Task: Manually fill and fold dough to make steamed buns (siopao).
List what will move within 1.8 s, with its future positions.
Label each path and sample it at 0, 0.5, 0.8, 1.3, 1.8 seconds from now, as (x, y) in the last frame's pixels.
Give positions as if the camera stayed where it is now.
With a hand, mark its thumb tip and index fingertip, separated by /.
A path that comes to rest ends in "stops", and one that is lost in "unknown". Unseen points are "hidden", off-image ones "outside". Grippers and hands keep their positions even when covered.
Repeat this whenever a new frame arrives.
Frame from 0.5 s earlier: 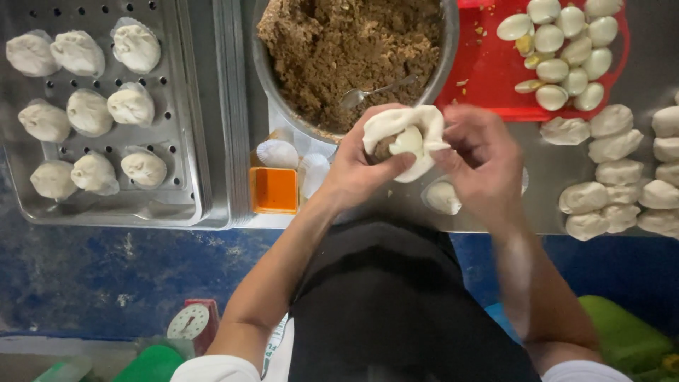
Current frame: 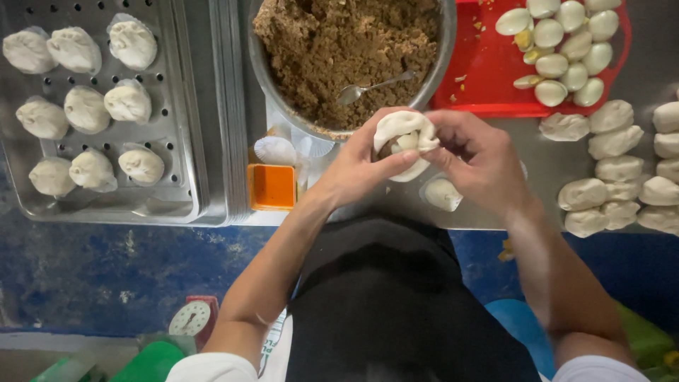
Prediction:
white dough bun with meat and egg filling: (405, 144) (404, 158) (397, 135) (394, 122) (377, 134)
left hand: (411, 156)/(416, 118) (396, 161)/(424, 128) (379, 142)/(381, 86) (384, 127)/(391, 96) (324, 153)/(366, 98)
right hand: (426, 152)/(431, 115) (415, 159)/(419, 145) (412, 144)/(416, 129) (406, 140)/(417, 111) (409, 145)/(408, 123)

